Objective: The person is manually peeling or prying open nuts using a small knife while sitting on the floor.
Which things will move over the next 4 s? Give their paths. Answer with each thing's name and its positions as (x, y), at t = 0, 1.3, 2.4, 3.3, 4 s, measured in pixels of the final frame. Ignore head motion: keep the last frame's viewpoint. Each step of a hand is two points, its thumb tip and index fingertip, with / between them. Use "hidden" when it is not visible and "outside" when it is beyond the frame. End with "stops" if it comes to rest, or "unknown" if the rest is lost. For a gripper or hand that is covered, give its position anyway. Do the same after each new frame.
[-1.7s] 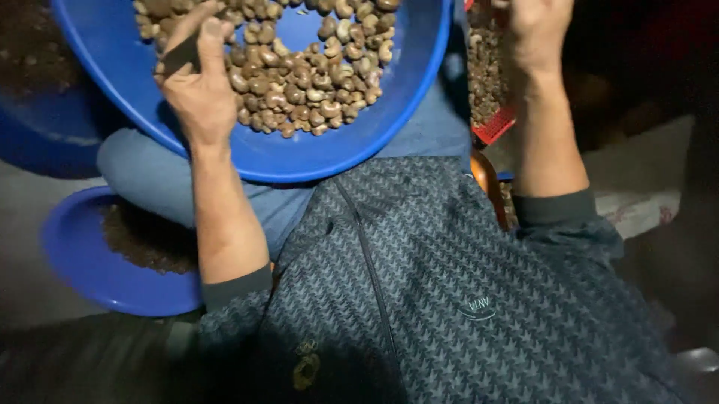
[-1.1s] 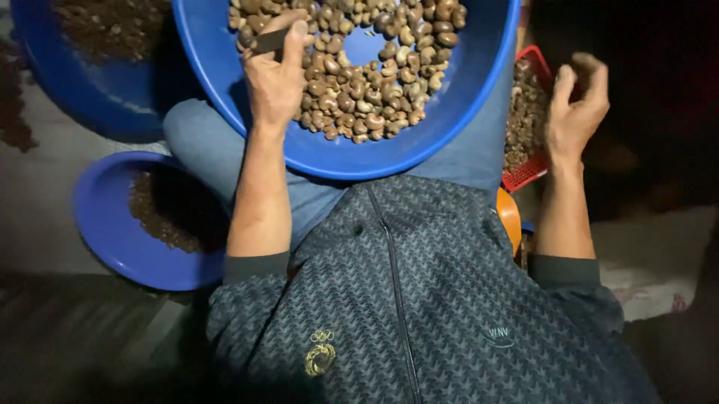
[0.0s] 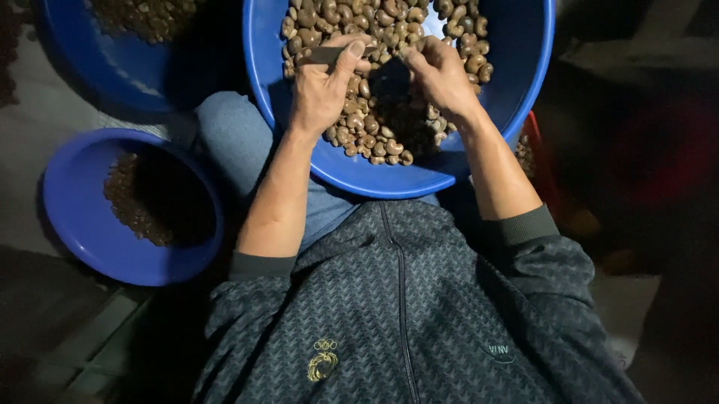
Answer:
small dark knife: (328, 55) (336, 62) (340, 62) (337, 64) (344, 64)
brown cashew nut: (407, 53) (385, 54) (389, 55) (393, 51) (397, 51)
left hand: (358, 50)/(368, 38) (370, 62)/(376, 45) stops
right hand: (407, 54)/(412, 60) (391, 62)/(388, 59) (382, 69)/(382, 39) (398, 61)/(384, 34) (397, 57)/(393, 36)

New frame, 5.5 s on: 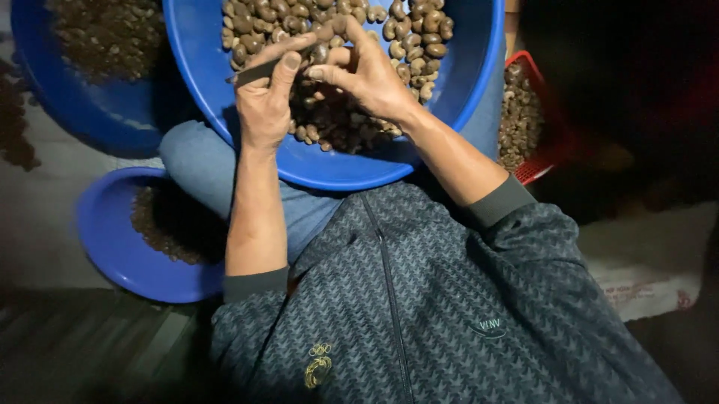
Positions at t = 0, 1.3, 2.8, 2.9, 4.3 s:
small dark knife: (267, 68) (274, 74) (243, 57) (240, 58) (243, 69)
left hand: (298, 59)/(304, 42) (306, 65)/(313, 43) (262, 44)/(271, 29) (265, 48)/(274, 56) (274, 56)/(286, 38)
right hand: (314, 72)/(319, 37) (331, 55)/(311, 49) (539, 109)/(548, 99) (552, 104)/(562, 91) (310, 46)/(299, 26)

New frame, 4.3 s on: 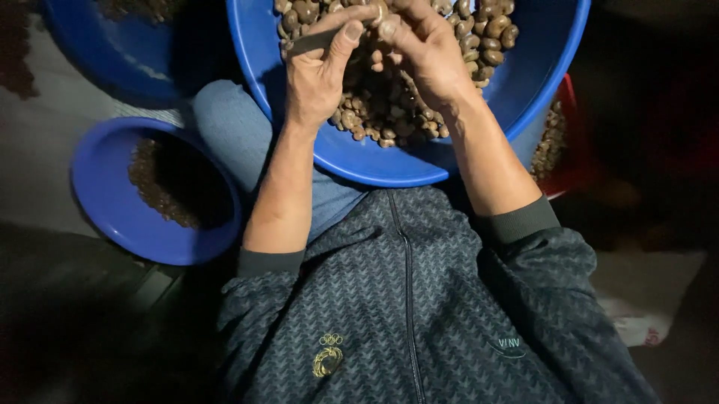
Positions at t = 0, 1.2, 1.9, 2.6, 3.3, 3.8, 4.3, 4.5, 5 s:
brown cashew nut: (379, 16) (381, 34) (380, 31) (379, 30) (388, 26) (380, 19) (379, 25) (380, 24) (385, 18)
left hand: (358, 32)/(372, 15) (370, 39)/(376, 27) (363, 36)/(370, 20) (360, 35)/(366, 16) (365, 36)/(375, 21) (364, 38)/(374, 21) (364, 36)/(369, 14) (362, 35)/(367, 13) (367, 40)/(372, 22)
right hand: (386, 28)/(377, 4) (370, 51)/(378, 13) (365, 51)/(382, 11) (375, 51)/(385, 9) (387, 33)/(373, 7) (389, 35)/(367, 6) (386, 32)/(368, 2) (387, 35)/(371, 4) (397, 23)/outside

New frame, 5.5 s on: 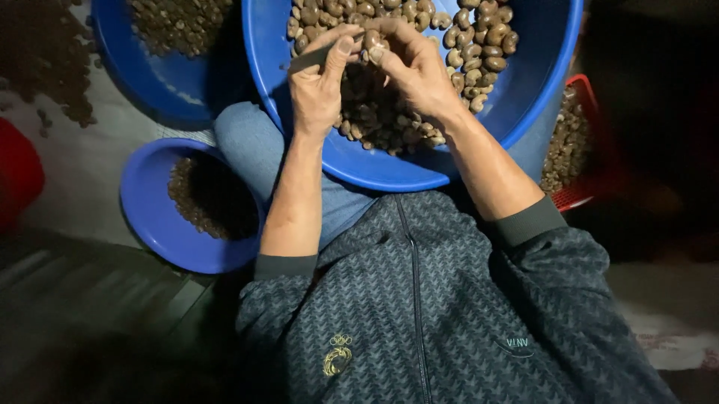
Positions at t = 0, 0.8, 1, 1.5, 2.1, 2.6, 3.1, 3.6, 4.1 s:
small dark knife: (318, 56) (315, 59) (315, 56) (308, 55) (294, 54) (314, 59) (317, 65) stops
left hand: (349, 47)/(354, 30) (342, 49)/(353, 59) (343, 47)/(353, 56) (331, 49)/(343, 50) (320, 42)/(330, 24) (347, 46)/(353, 31) (351, 52)/(358, 39) stops
right hand: (376, 53)/(367, 28) (571, 133)/(578, 127) (586, 119)/(598, 107) (371, 96)/(352, 76) (369, 59)/(365, 44) (364, 53)/(362, 24) (368, 56)/(359, 32) (364, 58)/(363, 20) (361, 59)/(366, 18)

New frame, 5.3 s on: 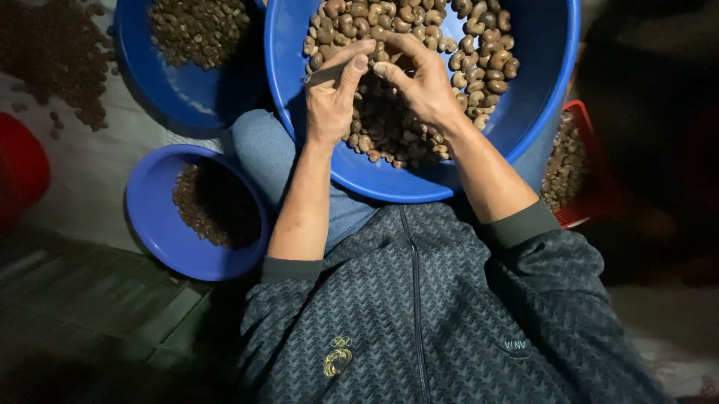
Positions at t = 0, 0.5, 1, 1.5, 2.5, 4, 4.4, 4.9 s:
small dark knife: (335, 72) (333, 74) (334, 75) (332, 75) (336, 73) (315, 69) (338, 69) (326, 67)
brown cashew nut: (380, 54) (379, 54) (381, 55) (381, 56) (390, 66) hidden hidden hidden
left hand: (363, 62)/(369, 48) (367, 63)/(372, 47) (369, 66)/(373, 50) (369, 65)/(374, 52) (366, 63)/(375, 55) (342, 61)/(343, 52) (359, 62)/(360, 55) (348, 52)/(358, 43)
right hand: (377, 71)/(378, 36) (382, 63)/(370, 38) (382, 64)/(371, 36) (385, 61)/(371, 40) (401, 69)/(387, 56) (394, 81)/(393, 78) (375, 92)/(371, 79) (379, 58)/(364, 45)

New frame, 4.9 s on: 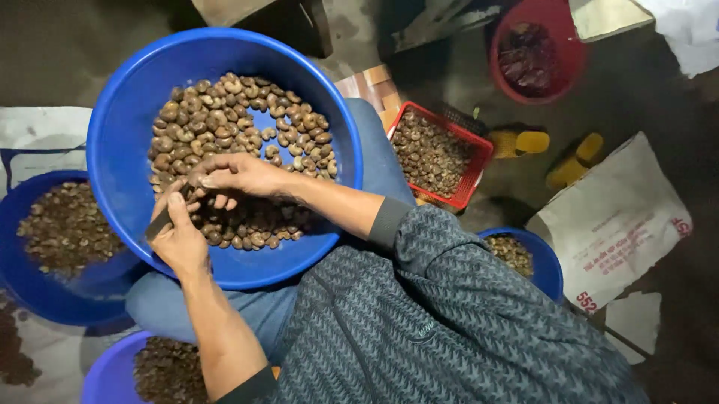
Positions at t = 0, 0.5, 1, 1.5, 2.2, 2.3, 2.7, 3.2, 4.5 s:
small dark knife: (163, 218) (156, 230) (167, 219) (175, 219) (175, 217) (178, 216) (172, 217) stops
left hand: (173, 197)/(180, 184) (174, 202)/(180, 191) (184, 198)/(190, 186) (195, 197)/(195, 186) (195, 195)/(193, 185) (198, 195)/(198, 184) (190, 197)/(191, 186) (194, 196)/(195, 185) (192, 199)/(189, 187)
right hand: (208, 180)/(193, 177) (200, 182)/(188, 177) (212, 187)/(194, 167) (216, 193)/(196, 170) (217, 196)/(195, 169) (217, 195)/(194, 168) (216, 193)/(202, 166) (217, 191)/(200, 170) (211, 188)/(189, 170)

